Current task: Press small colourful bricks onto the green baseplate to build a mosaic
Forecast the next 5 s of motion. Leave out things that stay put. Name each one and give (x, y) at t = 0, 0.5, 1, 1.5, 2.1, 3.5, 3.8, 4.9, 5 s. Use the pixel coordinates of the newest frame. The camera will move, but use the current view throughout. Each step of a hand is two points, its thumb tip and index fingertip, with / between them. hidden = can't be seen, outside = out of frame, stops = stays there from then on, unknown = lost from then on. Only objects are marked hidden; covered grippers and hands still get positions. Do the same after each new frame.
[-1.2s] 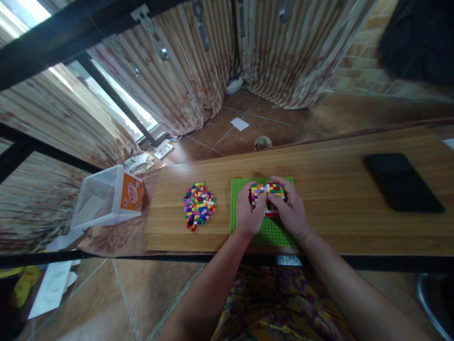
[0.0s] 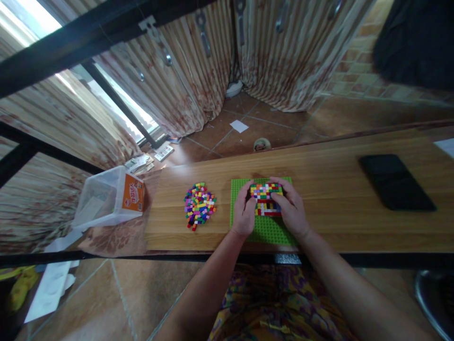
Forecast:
left hand: (252, 199)/(254, 183) (250, 192)/(253, 183) (252, 193)/(255, 185) (209, 214)/(214, 207) (231, 214)/(235, 214) (255, 203)/(258, 202) (257, 203)/(261, 203) (261, 205)/(265, 207) (261, 205)/(266, 206)

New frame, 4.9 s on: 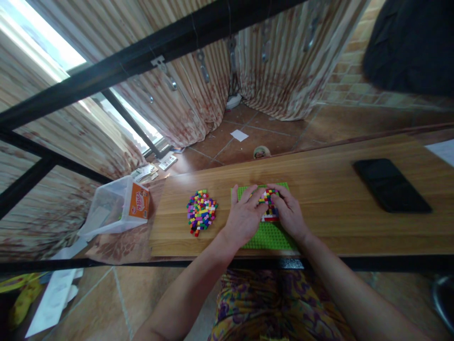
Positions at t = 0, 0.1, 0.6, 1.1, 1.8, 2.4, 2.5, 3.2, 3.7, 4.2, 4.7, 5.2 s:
left hand: (262, 210)/(265, 211) (261, 210)/(266, 211) (258, 210)/(262, 210) (255, 207)/(257, 205) (258, 209)/(259, 203) (246, 216)/(245, 206) (251, 219)/(252, 208) (254, 224)/(258, 213) stops
right hand: (273, 195)/(267, 187) (272, 195)/(266, 188) (273, 195)/(267, 188) (273, 195)/(267, 188) (274, 195)/(267, 188) (277, 207)/(277, 203) (271, 212)/(271, 210) (267, 209)/(268, 212) (268, 209)/(269, 214) (266, 209)/(266, 212) (268, 213)/(262, 208) (267, 213)/(263, 210)

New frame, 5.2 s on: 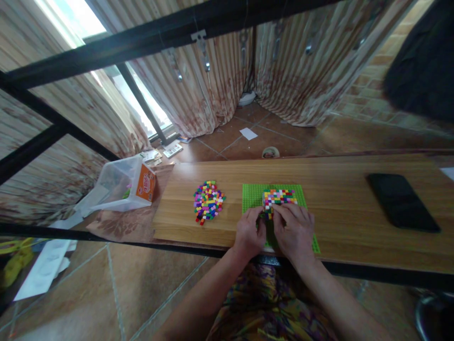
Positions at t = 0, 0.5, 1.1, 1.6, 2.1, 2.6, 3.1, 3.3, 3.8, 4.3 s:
small pink brick: hidden hidden hidden (259, 221) (269, 220) (271, 221) (277, 205) (272, 203) hidden hidden
left hand: (261, 221)/(266, 211) (231, 220)/(234, 210) (216, 214)/(218, 213) (262, 220)/(261, 218) (271, 220)/(271, 223) (274, 221)/(274, 223) (261, 217)/(261, 210) (260, 217)/(262, 211) stops
right hand: (276, 210)/(271, 207) (277, 213)/(273, 205) (286, 218)/(282, 212) (265, 234)/(261, 227) (272, 228)/(267, 223) (275, 225)/(269, 222) (282, 206)/(277, 206) (277, 205)/(272, 205) stops

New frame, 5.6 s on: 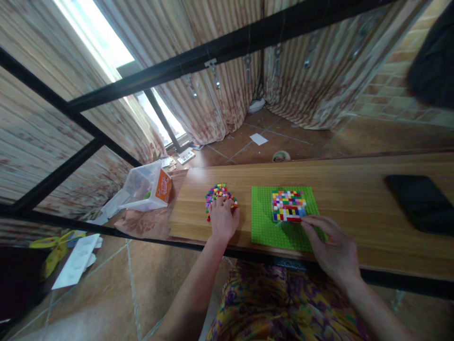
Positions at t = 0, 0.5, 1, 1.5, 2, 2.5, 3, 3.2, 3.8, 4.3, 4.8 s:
small orange-red brick: hidden (266, 215) (284, 223) (286, 230) (284, 229) (288, 222) hidden hidden hidden hidden hidden
left hand: (236, 209)/(234, 205) (262, 217)/(266, 219) (281, 225)/(286, 224) (282, 230)/(288, 233) (280, 229)/(283, 232) (252, 213)/(255, 215) (231, 207)/(234, 204) (244, 210)/(248, 205) (278, 205)/(274, 197) (279, 205)/(274, 199) (276, 208)/(271, 203)
right hand: (304, 225)/(301, 223) (296, 229)/(291, 224) (287, 229)/(281, 223) (288, 234)/(281, 231) (284, 232)/(279, 233) (289, 225)/(284, 221) (281, 208)/(277, 209) (279, 208)/(276, 208) (282, 208)/(278, 202) (281, 209)/(276, 204) (282, 210)/(277, 206)

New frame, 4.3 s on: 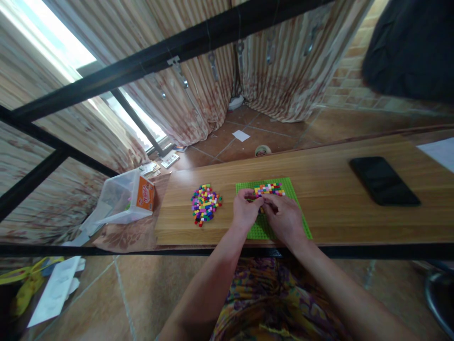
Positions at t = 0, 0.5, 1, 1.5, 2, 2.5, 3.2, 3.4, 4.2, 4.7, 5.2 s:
left hand: (262, 199)/(256, 194) (259, 202)/(255, 198) (226, 214)/(227, 210) (217, 209)/(221, 204) (218, 200)/(222, 200) (220, 199)/(223, 200) (263, 223)/(260, 220) (265, 221)/(263, 219) (265, 225)/(270, 226) stops
right hand: (264, 202)/(259, 199) (265, 204)/(260, 201) (288, 201)/(284, 199) (294, 205)/(291, 204) (292, 206)/(289, 204) (292, 206)/(288, 205) (262, 228)/(256, 220) (264, 227)/(260, 220) (266, 227)/(261, 220) stops

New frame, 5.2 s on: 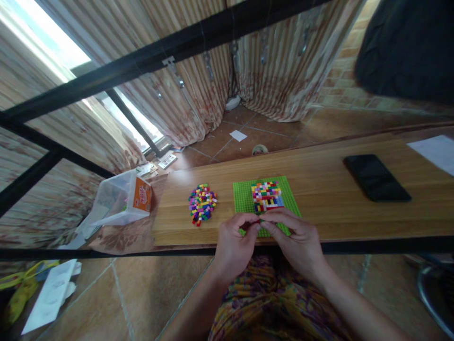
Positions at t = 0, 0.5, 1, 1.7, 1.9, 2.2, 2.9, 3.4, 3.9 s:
left hand: (261, 224)/(264, 224) (263, 220)/(266, 221) (254, 218)/(257, 217) (254, 213)/(256, 207) (254, 213)/(257, 207) (255, 213)/(257, 206) (257, 209)/(264, 199) stops
right hand: (263, 224)/(257, 221) (265, 221)/(260, 215) (273, 210)/(270, 206) (271, 201)/(268, 197) (267, 200)/(264, 197) (264, 201)/(260, 198) (263, 201)/(259, 195) stops

